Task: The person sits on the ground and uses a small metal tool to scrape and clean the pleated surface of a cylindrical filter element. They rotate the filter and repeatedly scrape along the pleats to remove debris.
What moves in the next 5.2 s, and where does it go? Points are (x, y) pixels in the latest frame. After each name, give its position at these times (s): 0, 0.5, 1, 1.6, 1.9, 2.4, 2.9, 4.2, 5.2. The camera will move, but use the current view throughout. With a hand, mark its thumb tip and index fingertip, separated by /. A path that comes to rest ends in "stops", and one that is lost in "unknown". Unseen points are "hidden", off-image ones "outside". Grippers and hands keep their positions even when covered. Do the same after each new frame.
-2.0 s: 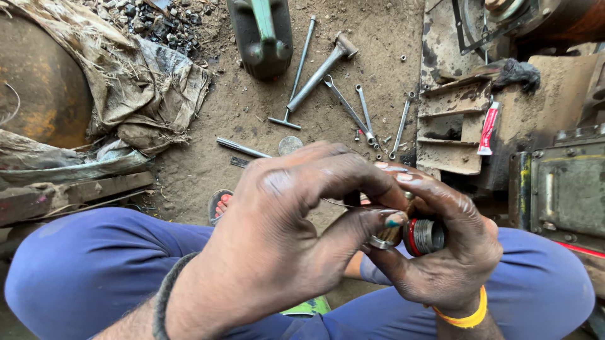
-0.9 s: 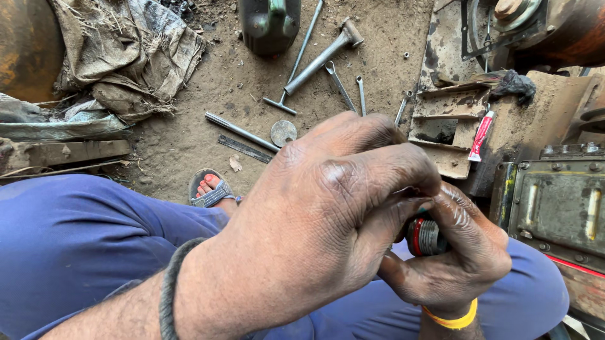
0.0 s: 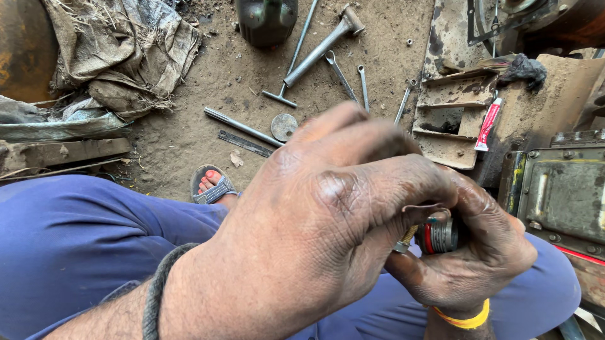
pleated cylindrical filter element: (409, 234) (415, 231) hidden hidden hidden hidden hidden (417, 199) (427, 203)
threaded metal fitting with red ring: (439, 234) (442, 234) (447, 234) (454, 235) (458, 235) (450, 232) (449, 230) stops
left hand: (425, 219)/(450, 191) (418, 210)/(435, 179) (424, 246)/(440, 203) (426, 242)/(446, 197) (426, 240)/(440, 203) (417, 224)/(441, 194) (414, 221)/(442, 184) unknown
right hand: (388, 243)/(448, 175) (386, 228)/(444, 174) (402, 209)/(447, 171) (401, 206)/(453, 169) (413, 205)/(449, 165) (398, 213)/(451, 168) (398, 207)/(447, 166) (384, 219)/(445, 163) (387, 209)/(439, 164)

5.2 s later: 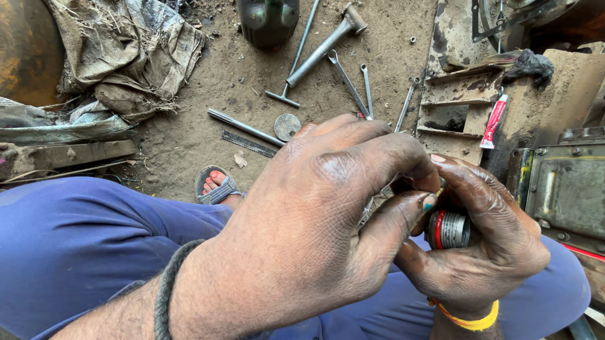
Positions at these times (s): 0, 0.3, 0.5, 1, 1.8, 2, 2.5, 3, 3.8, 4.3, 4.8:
pleated cylindrical filter element: (430, 203) (424, 201) (425, 202) (411, 187) (418, 185) (420, 185) (425, 189) (446, 184) hidden hidden hidden
left hand: (417, 211)/(419, 176) (409, 209)/(407, 181) (411, 209)/(410, 168) (386, 207)/(387, 175) (385, 206)/(386, 183) (380, 217)/(387, 180) (354, 162)/(344, 143) (387, 150)/(398, 137) (400, 231)/(444, 210) (402, 229)/(445, 204) (412, 237)/(418, 218)
right hand: (390, 209)/(442, 164) (385, 211)/(445, 161) (387, 205)/(442, 163) (388, 196)/(429, 159) (388, 193)/(438, 159) (392, 189)/(435, 159) (372, 213)/(456, 155) (428, 235)/(470, 159) (396, 226)/(440, 180) (396, 221)/(439, 179) (406, 218)/(453, 176)

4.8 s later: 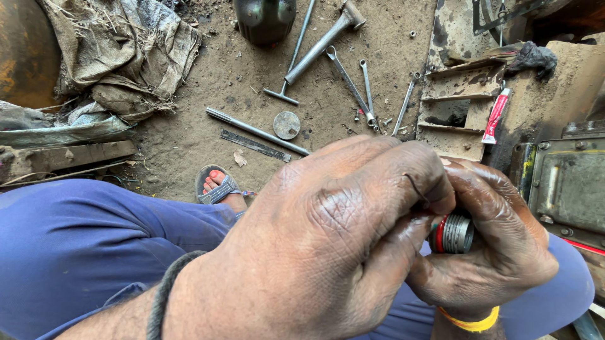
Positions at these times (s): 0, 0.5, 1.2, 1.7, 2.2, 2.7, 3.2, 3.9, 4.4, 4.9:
left hand: (409, 237)/(415, 218) (401, 232)/(414, 213) (396, 223)/(407, 205) (395, 226)/(419, 179) (393, 227)/(420, 180) (391, 229)/(418, 187) (393, 222)/(414, 187) (396, 221)/(408, 201) (384, 232)/(417, 195) (392, 232)/(433, 183)
right hand: (405, 216)/(452, 173) (403, 213)/(451, 171) (403, 207)/(447, 168) (404, 203)/(449, 165) (402, 207)/(449, 165) (401, 208)/(447, 166) (385, 204)/(438, 164) (384, 206)/(439, 165) (386, 203)/(441, 164) (389, 203)/(445, 163)

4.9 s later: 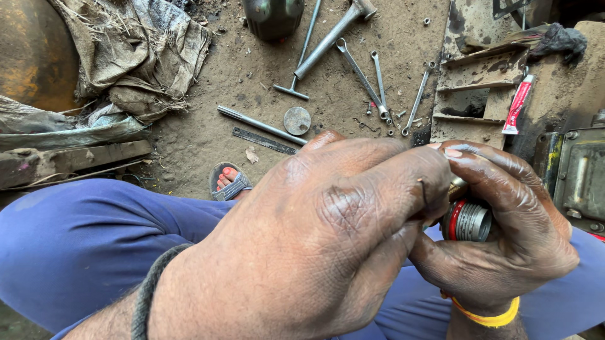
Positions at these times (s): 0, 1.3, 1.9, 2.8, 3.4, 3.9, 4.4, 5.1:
pleated cylindrical filter element: (455, 186) (456, 185) (456, 186) (418, 176) (418, 179) (463, 247) (443, 197) (461, 192)
left hand: (400, 231)/(442, 180) (408, 229)/(437, 192) (402, 227)/(439, 182) (380, 216)/(384, 183) (372, 137)/(372, 106) (381, 175)/(402, 154) (378, 137)/(410, 117) (388, 187)/(409, 163)
right hand: (399, 199)/(459, 157) (403, 205)/(457, 162) (402, 205)/(459, 161) (396, 186)/(437, 148) (380, 203)/(450, 150) (423, 250)/(498, 170) (406, 234)/(479, 163) (419, 238)/(525, 169)

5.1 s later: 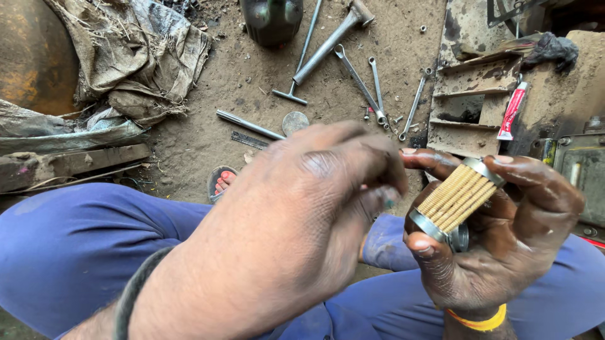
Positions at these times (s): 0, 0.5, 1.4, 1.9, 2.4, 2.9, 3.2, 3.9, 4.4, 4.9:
pleated cylindrical filter element: (457, 198) (445, 189) (435, 226) (429, 249) (432, 249) hidden hidden hidden hidden hidden
threaded metal fitting with red ring: (457, 237) (455, 231) (450, 238) (453, 243) (456, 242) (462, 248) (465, 251) (457, 241) (457, 245) (454, 237)
left hand: (386, 194)/(406, 171) (342, 142)/(350, 126) (412, 228)/(450, 186) (425, 231)/(456, 185) (420, 248)/(453, 194) (417, 284)/(452, 228) (415, 251)/(449, 218) (410, 227)/(442, 196) (416, 232)/(429, 202) (406, 228)/(424, 197)
right hand: (416, 244)/(518, 176) (395, 225)/(489, 168) (404, 223)/(472, 178) (406, 228)/(460, 176) (409, 259)/(458, 181) (420, 233)/(458, 183) (398, 237)/(457, 178) (395, 227)/(459, 177) (398, 228)/(452, 181) (392, 230)/(448, 177)

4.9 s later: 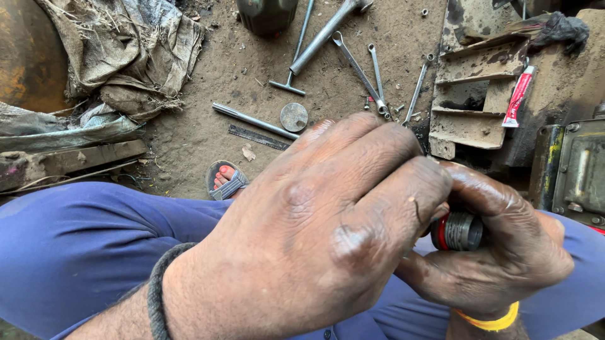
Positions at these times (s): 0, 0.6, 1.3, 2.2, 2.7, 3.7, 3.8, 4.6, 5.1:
pleated cylindrical filter element: hidden (451, 187) (455, 189) (447, 184) (442, 178) (446, 180) (446, 179) stops
threaded metal fitting with red ring: (458, 231) (463, 225) (464, 227) (463, 224) (463, 220) (468, 222) stops
left hand: (406, 225)/(425, 192) (426, 219)/(428, 190) (429, 213)/(437, 183) (429, 216)/(431, 182) (429, 212)/(424, 181) (431, 219)/(428, 186) (429, 224)/(426, 184) (428, 225)/(418, 181) (427, 221)/(428, 169)
right hand: (393, 225)/(451, 168) (409, 196)/(464, 171) (408, 197)/(458, 169) (402, 187)/(459, 161) (407, 191)/(463, 154) (417, 188)/(467, 164) (420, 188)/(467, 162) (418, 189)/(475, 165) (418, 190)/(478, 166)

